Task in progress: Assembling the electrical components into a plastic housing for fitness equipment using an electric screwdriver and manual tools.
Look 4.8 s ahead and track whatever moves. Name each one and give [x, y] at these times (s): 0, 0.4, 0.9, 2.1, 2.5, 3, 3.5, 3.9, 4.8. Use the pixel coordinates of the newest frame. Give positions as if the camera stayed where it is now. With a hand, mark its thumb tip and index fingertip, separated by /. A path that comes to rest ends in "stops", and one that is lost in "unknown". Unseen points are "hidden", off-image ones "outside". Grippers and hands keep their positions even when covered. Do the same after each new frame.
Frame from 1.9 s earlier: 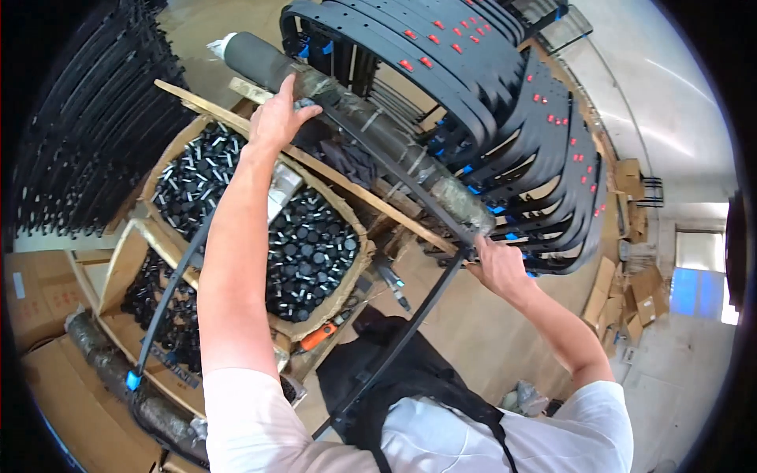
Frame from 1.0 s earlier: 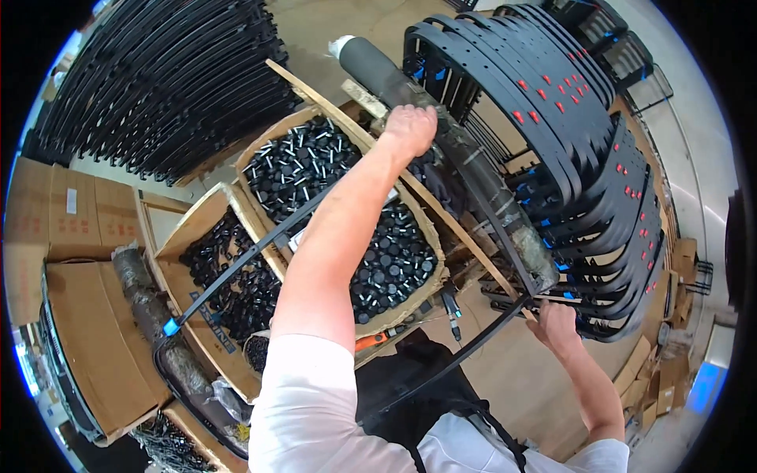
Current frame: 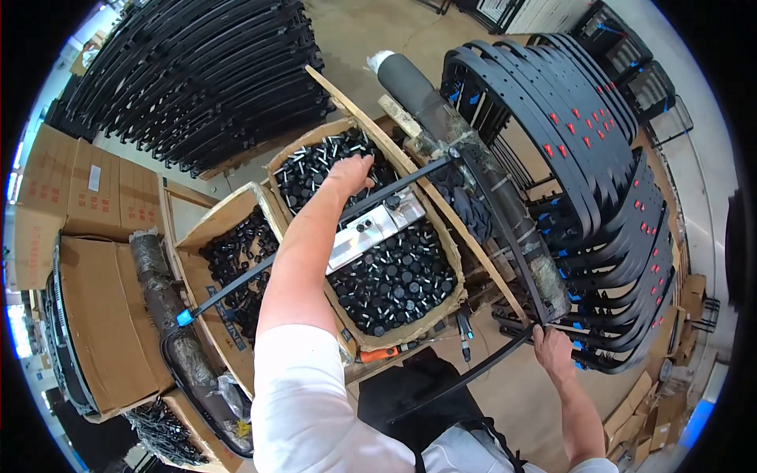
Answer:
black tubular metal frame with blue clips: [345, 215] [329, 226] [268, 263] [254, 272] [243, 286] [249, 283] [241, 288] [240, 291] [235, 293]
black knob with threaded stud: hidden [348, 166] [307, 319] [331, 416] [356, 417] [389, 424] hidden hidden hidden
black knob with threaded stud: hidden hidden [327, 270] [276, 232] [271, 232] [263, 230] [269, 231] [277, 235] hidden
left hand: [371, 185]/[368, 165] [352, 173]/[355, 163] [304, 316]/[306, 305] [334, 423]/[335, 409] [361, 423]/[356, 408] [396, 431]/[393, 416] [400, 427]/[404, 414] [407, 427]/[412, 417] [411, 419]/[406, 401]
right hand: [537, 329]/[544, 338] [529, 301]/[538, 300] [331, 276]/[326, 260] [279, 242]/[282, 228] [271, 241]/[284, 229] [263, 238]/[268, 227] [273, 243]/[276, 229] [277, 245]/[290, 229] [267, 241]/[293, 220]

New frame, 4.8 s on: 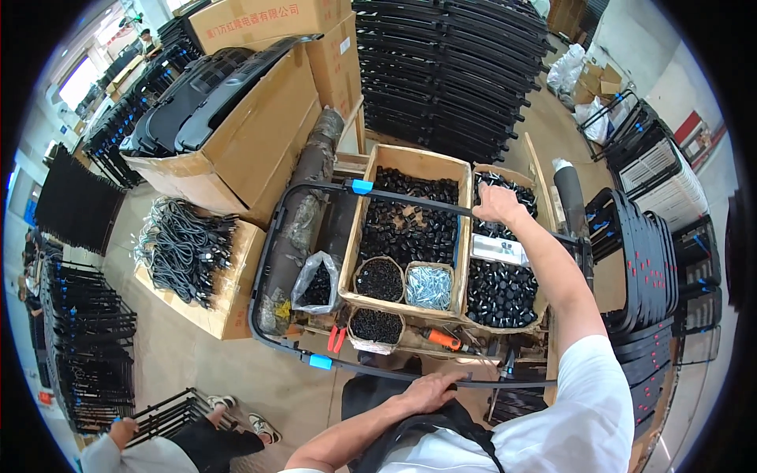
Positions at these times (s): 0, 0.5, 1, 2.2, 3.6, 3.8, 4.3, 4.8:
black tubular metal frame with blue clips: [433, 203] [433, 201] [442, 204] [431, 200] [441, 208] [454, 209] [424, 216] [423, 212]
black power cord with plug and white wire ends: hidden hidden hidden hidden [122, 253] [124, 241] [339, 328] [360, 340]
left hand: [456, 393]/[461, 377] [457, 393]/[464, 389] [451, 392]/[462, 384] [470, 391]/[469, 383] [130, 251]/[130, 248] [136, 263]/[131, 249] [335, 349]/[333, 342] [358, 360]/[350, 356]
right hand: [470, 198]/[487, 203] [493, 213]/[498, 204] [492, 204]/[492, 199] [492, 209]/[495, 204] [467, 392]/[489, 377] [473, 392]/[495, 374] [463, 366]/[483, 358] [470, 378]/[483, 376]

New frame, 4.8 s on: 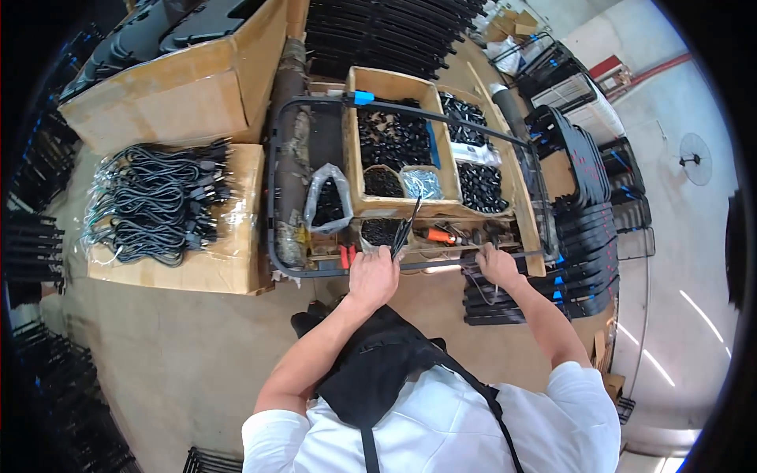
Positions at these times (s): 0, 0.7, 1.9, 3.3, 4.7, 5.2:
black tubular metal frame with blue clips: [435, 116] [435, 116] [450, 121] [441, 127] [437, 121] [432, 117]
right hand: [486, 258]/[493, 255] [477, 255]/[486, 252] [477, 252]/[488, 253] [493, 270]/[497, 262] [495, 268]/[497, 267] [477, 269]/[494, 270]

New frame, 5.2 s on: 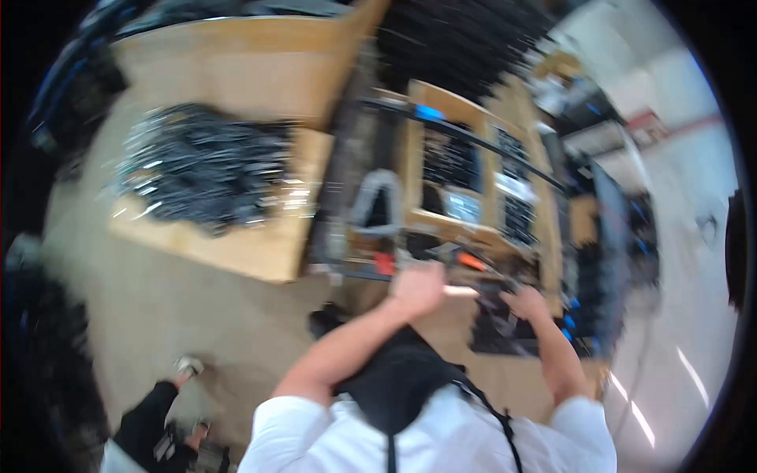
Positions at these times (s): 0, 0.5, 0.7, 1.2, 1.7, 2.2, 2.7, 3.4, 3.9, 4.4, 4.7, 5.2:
black power cord with plug and white wire ends: [435, 257] [457, 262] [462, 259] [460, 262] [459, 261] [463, 261] [462, 261] [457, 258] [459, 258] [441, 274] [457, 302] [475, 359]
left hand: [441, 280]/[432, 279] [452, 281]/[444, 271] [453, 280]/[444, 270] [452, 280]/[443, 275] [452, 280]/[442, 274] [453, 279]/[444, 274] [453, 282]/[443, 276] [449, 277]/[440, 271] [464, 270]/[458, 274] [455, 273]/[456, 289] [486, 315]/[485, 328] [437, 363]/[422, 346]
right hand: [504, 299]/[518, 303] [515, 286]/[528, 285] [514, 278]/[525, 279] [512, 283]/[518, 288] [517, 280]/[525, 280] [517, 281]/[525, 281] [511, 284]/[519, 288] [511, 278]/[518, 281] [493, 221]/[473, 221] [445, 184]/[439, 194] [468, 148]/[464, 153] [584, 232]/[564, 240]

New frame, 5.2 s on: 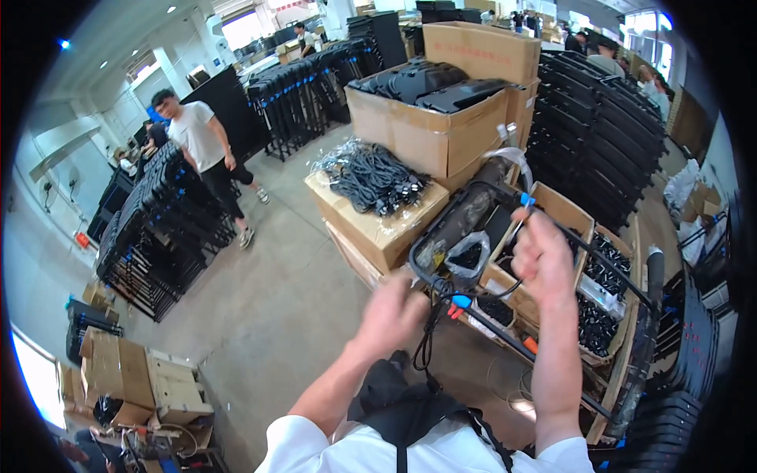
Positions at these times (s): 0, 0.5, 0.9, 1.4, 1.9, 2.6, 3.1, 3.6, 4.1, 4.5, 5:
black power cord with plug and white wire ends: [440, 298] [453, 282] [417, 261] [409, 266] [407, 294] [432, 334] [427, 331] [422, 326] [423, 318] [424, 311] [428, 307]
left hand: [418, 297]/[417, 280] [396, 238]/[391, 199] [383, 226]/[394, 224] [397, 258]/[400, 249] [405, 272]/[408, 278] [429, 300]/[431, 308] [428, 298]/[431, 305] [429, 293]/[430, 300] [414, 298]/[413, 300] [413, 326]/[422, 329] [407, 320]/[410, 329]
right hand: [541, 216]/[522, 219] [460, 288]/[443, 296] [433, 281]/[422, 287] [425, 280]/[420, 273] [418, 303]/[411, 302] [433, 340]/[426, 345] [429, 337]/[422, 340] [426, 334]/[418, 336] [423, 322]/[415, 324] [424, 310]/[422, 314] [450, 281]/[448, 292]

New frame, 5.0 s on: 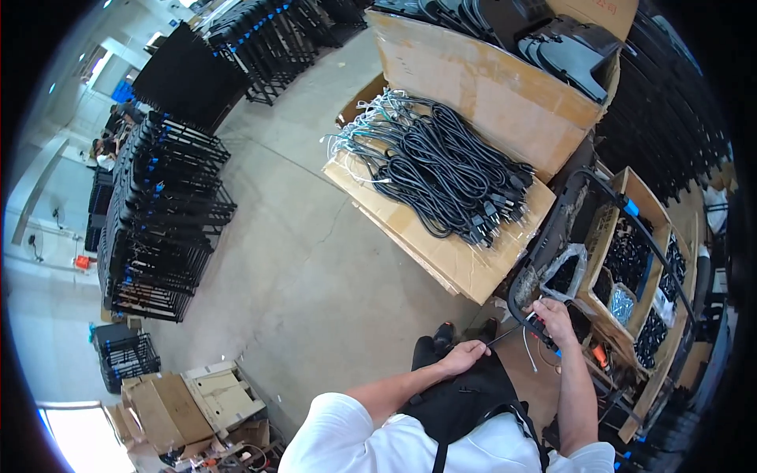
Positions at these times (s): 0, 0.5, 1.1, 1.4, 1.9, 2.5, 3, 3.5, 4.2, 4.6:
black power cord with plug and white wire ends: [509, 333] [535, 314] [520, 302] [522, 296] [526, 297] [529, 295] stops
left hand: [485, 349]/[488, 357] [509, 324]/[510, 328] [507, 324]/[509, 328] [508, 329]/[510, 330] [509, 326]/[511, 330] [513, 327]/[515, 331] stops
right hand: [535, 304]/[530, 314] [580, 260]/[571, 265] [529, 277]/[532, 291] [530, 270]/[531, 281] [563, 276]/[564, 277] [564, 271]/[566, 267] [570, 274]/[566, 269] [567, 271]/[566, 271] [561, 275]/[571, 258] [569, 280]/[575, 265]

